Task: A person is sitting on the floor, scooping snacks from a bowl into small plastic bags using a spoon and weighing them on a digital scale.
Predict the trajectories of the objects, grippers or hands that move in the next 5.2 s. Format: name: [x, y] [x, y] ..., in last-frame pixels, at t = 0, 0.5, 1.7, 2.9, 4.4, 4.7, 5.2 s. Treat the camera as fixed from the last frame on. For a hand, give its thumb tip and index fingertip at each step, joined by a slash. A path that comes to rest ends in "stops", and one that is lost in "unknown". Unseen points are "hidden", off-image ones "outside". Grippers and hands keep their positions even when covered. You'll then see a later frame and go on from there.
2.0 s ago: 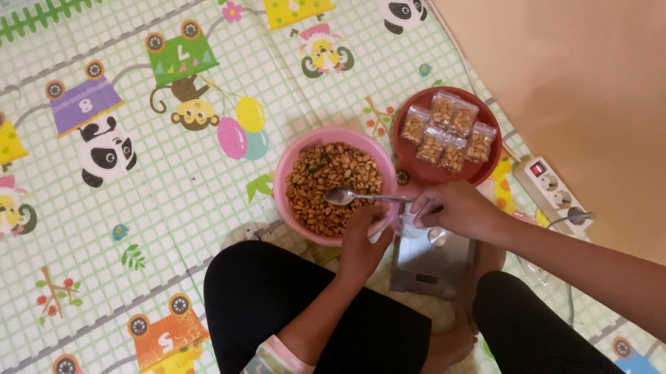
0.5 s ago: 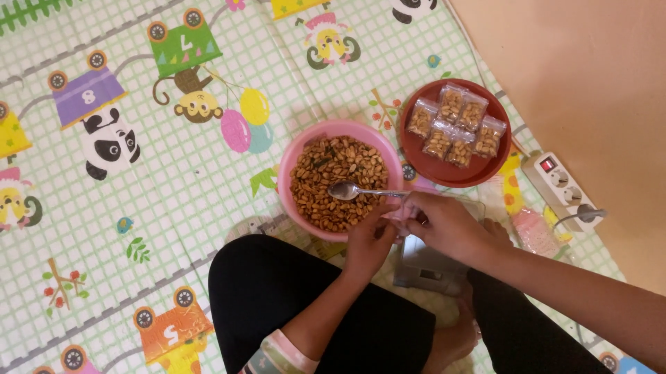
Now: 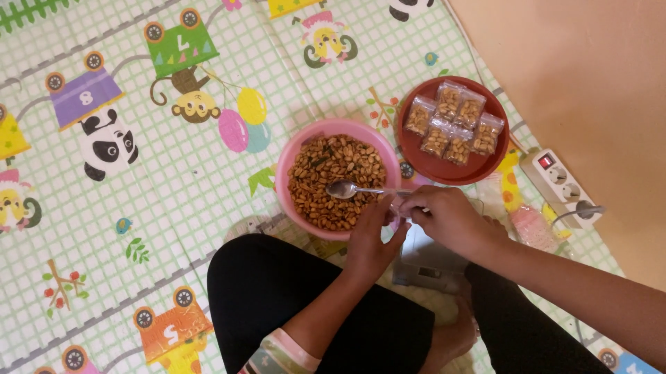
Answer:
metal spoon: [363, 190] [363, 190] [361, 192] [350, 198] [350, 183] stops
small clear zip bag: [396, 209] [397, 212] [296, 178] [278, 181] stops
left hand: [407, 223]/[392, 194] [411, 221]/[393, 191] [306, 166]/[295, 168] [269, 167]/[266, 163] [279, 164]/[272, 161] stops
right hand: [414, 212]/[408, 214] [408, 218]/[401, 214] [389, 212]/[401, 192] [363, 209]/[353, 199] [366, 172]/[362, 175] [375, 166]/[367, 172] [369, 175]/[360, 175]

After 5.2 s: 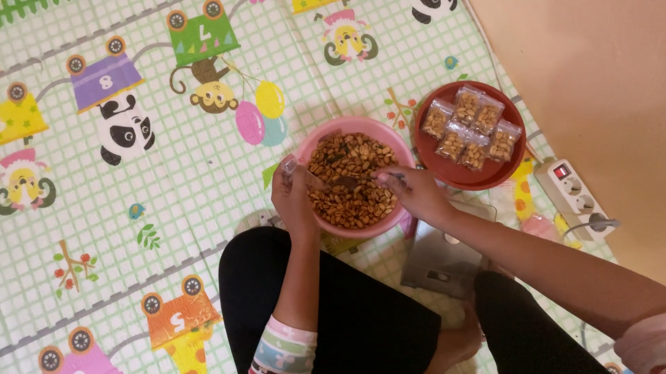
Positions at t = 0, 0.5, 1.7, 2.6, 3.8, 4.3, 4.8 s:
metal spoon: [367, 181] [367, 178] [410, 155] [406, 164] [366, 198] [367, 196] [370, 194]
small clear zip bag: [300, 176] [301, 176] [327, 173] [336, 170] [329, 168] stops
left hand: [298, 162]/[290, 154] [299, 161]/[291, 154] [342, 168]/[320, 147] [353, 170]/[334, 150] [350, 165]/[327, 146] stops
right hand: [385, 175]/[376, 175] [381, 178]/[375, 176] [457, 125]/[437, 141] [430, 155]/[421, 165] [382, 193]/[375, 191] [382, 186]/[380, 188] [388, 178]/[382, 187]

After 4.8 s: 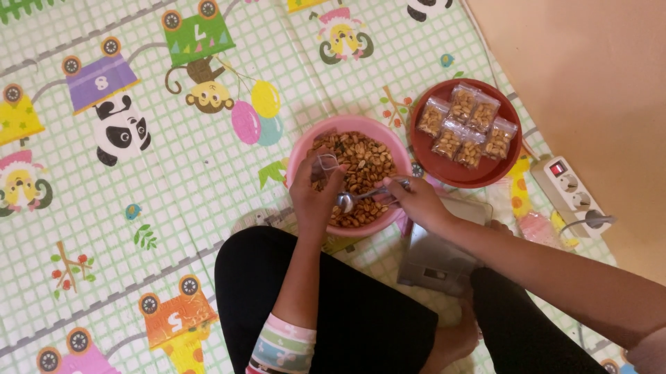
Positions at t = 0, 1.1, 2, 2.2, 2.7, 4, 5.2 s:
metal spoon: [367, 194] [388, 167] [390, 177] [369, 197] [361, 193] [381, 187] [372, 173]
small clear zip bag: [325, 168] [353, 177] [317, 168] [315, 168] [319, 170] [323, 170] [345, 179]
left hand: [347, 167]/[324, 148] [362, 178]/[349, 159] [337, 165]/[318, 151] [335, 163]/[315, 152] [340, 167]/[318, 151] [340, 166]/[319, 148] [361, 176]/[344, 153]
right hand: [385, 178]/[380, 187] [401, 167]/[399, 157] [409, 170]/[404, 164] [389, 197]/[379, 191] [375, 184]/[372, 190] [411, 156]/[403, 171] [382, 176]/[381, 171]

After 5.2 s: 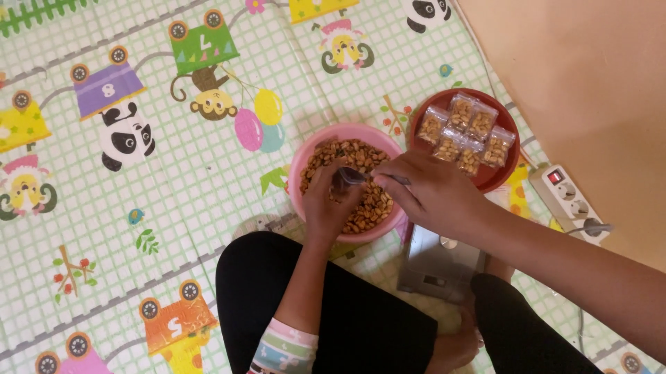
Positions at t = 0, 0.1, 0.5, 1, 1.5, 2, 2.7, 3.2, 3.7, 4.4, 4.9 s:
metal spoon: [370, 177] [370, 176] [376, 181] [399, 142] [379, 211] [376, 202] stops
small clear zip bag: [344, 183] [344, 183] [351, 187] [325, 175] [342, 170] [402, 213] [428, 227] [429, 231] [424, 228] [429, 242] [430, 252]
left hand: [360, 180]/[343, 157] [366, 184]/[346, 157] [369, 187]/[354, 161] [347, 174]/[326, 157] [351, 178]/[329, 154] [407, 221]/[405, 213] [430, 260]/[424, 227] [426, 258]/[422, 236] [424, 249]/[418, 236] stops
right hand: [380, 179]/[379, 174] [383, 180]/[382, 175] [382, 177]/[382, 175] [432, 133]/[424, 133] [411, 226]/[408, 216] [408, 235]/[408, 221] [431, 247]/[437, 238] [433, 242]/[442, 240] [433, 246]/[434, 242] [433, 245]/[433, 234] [433, 248]/[430, 241]

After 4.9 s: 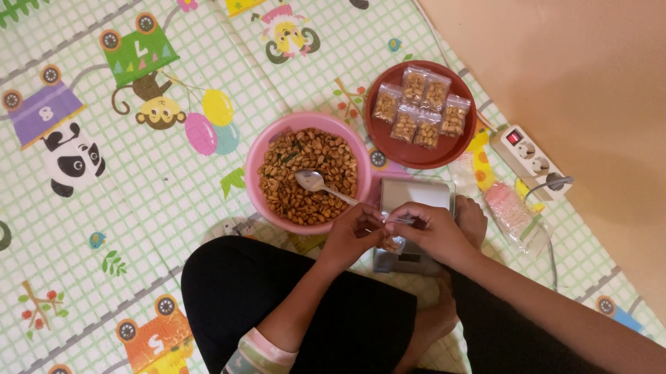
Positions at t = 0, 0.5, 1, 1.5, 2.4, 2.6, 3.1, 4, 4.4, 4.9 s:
metal spoon: [331, 190] [331, 190] [331, 190] [331, 190] [331, 190] [331, 190] [331, 190] [316, 179] [303, 183] [303, 189]
small clear zip bag: [392, 235] [395, 231] [390, 227] [389, 226] [384, 226] [385, 219] [373, 214] [246, 176] stops
left hand: [386, 235]/[384, 219] [391, 241]/[387, 217] [389, 239]/[384, 215] [387, 236]/[381, 214] [380, 219]/[384, 223] [388, 224]/[387, 218] [395, 229]/[371, 199] [256, 168]/[235, 156] [257, 165]/[235, 154] [259, 162]/[236, 153]
right hand: [394, 230]/[391, 224] [393, 226]/[392, 202] [392, 233]/[391, 197] [394, 233]/[392, 193] [404, 217]/[404, 220] [406, 217]/[410, 224] [387, 212]/[383, 220] [341, 189]/[332, 177] [328, 198]/[316, 183] [318, 192]/[316, 186]

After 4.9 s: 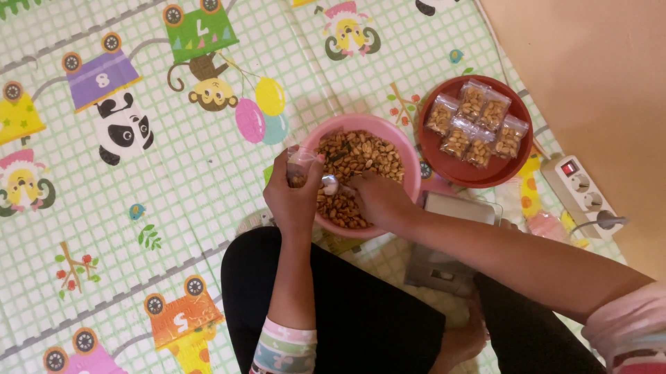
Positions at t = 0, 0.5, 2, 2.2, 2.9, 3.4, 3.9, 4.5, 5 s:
metal spoon: [346, 189] [365, 179] [409, 191] [405, 192] [384, 195] [389, 197] [388, 200] [390, 200] [416, 159]
small clear zip bag: [302, 166] [306, 169] [330, 172] [332, 172] [333, 172] [333, 172] [334, 171] [335, 173] [346, 176]
left hand: [315, 157]/[292, 146] [321, 159]/[298, 147] [349, 168]/[337, 160] [353, 171]/[336, 157] [355, 173]/[334, 155] [356, 173]/[338, 155] [356, 173]/[338, 155] [359, 179]/[338, 158] [365, 188]/[343, 165]
right hand: [359, 194]/[357, 188] [377, 187]/[373, 180] [425, 200]/[432, 198] [418, 201]/[419, 197] [397, 206]/[400, 203] [401, 204]/[406, 205] [405, 204]/[404, 203] [406, 204]/[401, 197] [445, 169]/[436, 161]

